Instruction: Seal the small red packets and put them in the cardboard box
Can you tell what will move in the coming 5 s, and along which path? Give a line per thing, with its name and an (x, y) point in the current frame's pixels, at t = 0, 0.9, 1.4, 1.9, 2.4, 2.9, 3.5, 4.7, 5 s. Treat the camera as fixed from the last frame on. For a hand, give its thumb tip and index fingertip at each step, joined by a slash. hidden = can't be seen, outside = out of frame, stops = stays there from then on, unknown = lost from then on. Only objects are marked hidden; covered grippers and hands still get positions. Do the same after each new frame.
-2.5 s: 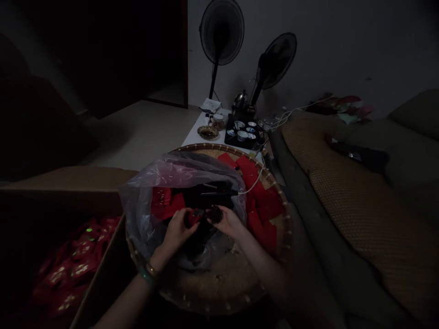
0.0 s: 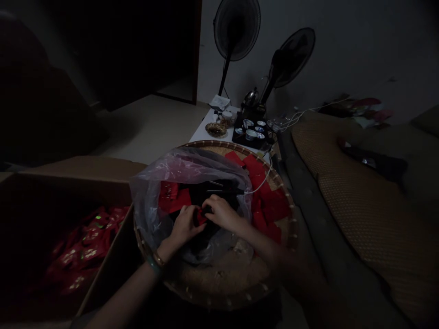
small red foil packet: (200, 217) (197, 216) (196, 216) (195, 219) (195, 218) (198, 217) (207, 218) (202, 229) (202, 228)
left hand: (203, 223)/(201, 211) (203, 222)/(198, 208) (204, 224)/(198, 204) (201, 224)/(198, 203) (202, 224)/(198, 201) (204, 225)/(200, 203) (208, 230)/(208, 220) (205, 214)/(206, 219) (207, 218)/(207, 218)
right hand: (207, 215)/(202, 210) (202, 218)/(199, 213) (204, 219)/(197, 210) (195, 219)/(191, 211) (201, 219)/(194, 210) (202, 223)/(202, 222) (211, 217)/(216, 222) (207, 216)/(210, 216) (208, 214)/(211, 215)

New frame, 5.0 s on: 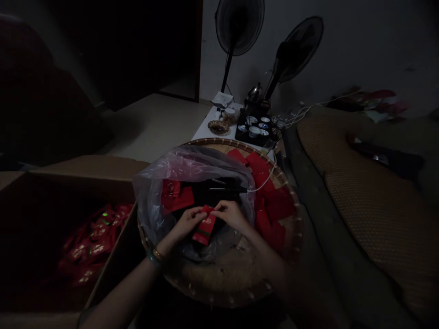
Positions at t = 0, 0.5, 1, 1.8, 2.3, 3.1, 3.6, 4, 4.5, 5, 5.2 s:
small red foil packet: (204, 226) (205, 222) (206, 224) (201, 213) (203, 214) (220, 207) (219, 207) (220, 210) stops
left hand: (209, 216)/(210, 216) (212, 232)/(207, 223) (214, 230)/(212, 221) (209, 210)/(207, 210) (212, 211)/(209, 211) (228, 203)/(224, 201) (227, 209)/(223, 205) (228, 211)/(224, 207) (227, 211)/(224, 209) (228, 213)/(224, 211) (229, 216)/(225, 213)
right hand: (210, 213)/(214, 213) (206, 208)/(209, 211) (201, 207)/(208, 212) (223, 191)/(220, 178) (218, 197)/(221, 181) (218, 194)/(222, 191) (220, 195)/(224, 189) (219, 197)/(222, 190) (220, 195)/(223, 190) (221, 187)/(222, 179) (216, 195)/(218, 195)

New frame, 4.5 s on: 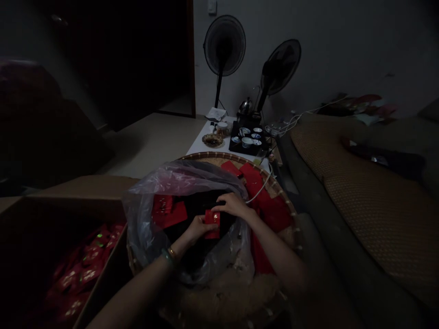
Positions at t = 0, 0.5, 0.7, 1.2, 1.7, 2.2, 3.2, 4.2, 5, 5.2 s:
small red foil packet: (212, 225) (214, 224) (215, 227) (214, 228) (209, 239) (209, 248) (209, 234) (224, 228) hidden hidden
left hand: (220, 227)/(217, 224) (220, 229)/(217, 226) (222, 231)/(218, 229) (220, 223)/(220, 218) (206, 220)/(209, 226) (207, 226)/(207, 225) (209, 236)/(207, 227) (205, 227)/(206, 230) unknown
right hand: (212, 209)/(216, 204) (213, 200)/(215, 192) (208, 210)/(210, 209) (220, 212)/(221, 213) (214, 222)/(216, 224) (207, 241)/(207, 237) (209, 238)/(210, 233) (227, 226)/(228, 221) (183, 217)/(179, 213) (186, 215)/(179, 215)

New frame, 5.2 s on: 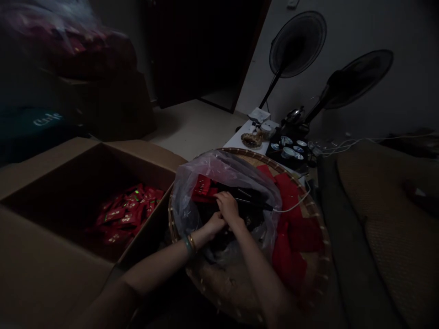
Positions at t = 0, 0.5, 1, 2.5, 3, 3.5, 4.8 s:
small red foil packet: (208, 192) (241, 226) (243, 227) (243, 216) (237, 221) (240, 223) (228, 210)
left hand: (233, 221)/(233, 220) (241, 223)/(241, 217) (241, 223)/(241, 218) (231, 217)/(231, 213) (221, 220)/(224, 209) (228, 227)/(234, 215) (225, 216)/(223, 204)
right hand: (219, 200)/(213, 197) (255, 219)/(246, 207) (244, 220)/(242, 207) (249, 218)/(247, 220) (242, 219)/(230, 218) (247, 215)/(231, 220) (248, 216)/(245, 213)

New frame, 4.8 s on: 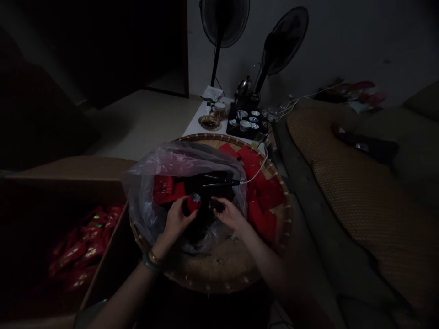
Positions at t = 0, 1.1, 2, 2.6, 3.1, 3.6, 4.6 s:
handful of dark tea leaves: (217, 206) (217, 205) (214, 203) (208, 203) (202, 203) hidden hidden
right hand: (218, 200)/(215, 198) (221, 199)/(216, 197) (212, 190)/(205, 198) (212, 212)/(201, 202) (208, 209)/(197, 201) (212, 218)/(207, 204) (213, 203)/(213, 200)

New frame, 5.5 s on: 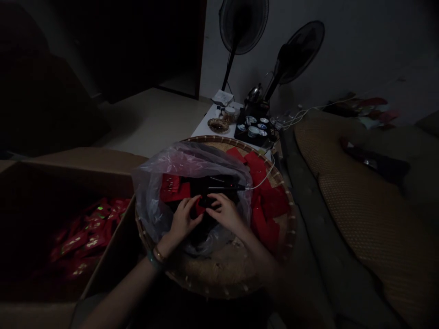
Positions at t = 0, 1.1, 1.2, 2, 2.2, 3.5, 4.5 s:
left hand: (201, 213)/(201, 196) (201, 216)/(199, 195) (202, 216)/(200, 197) (201, 209)/(202, 209) (201, 214)/(206, 210) (194, 216)/(196, 215) (210, 219)/(212, 199)
right hand: (209, 209)/(207, 197) (205, 214)/(201, 209) (206, 213)/(200, 212) (207, 220)/(201, 221) (208, 220)/(200, 221) (204, 221)/(203, 219) (213, 212)/(211, 209)

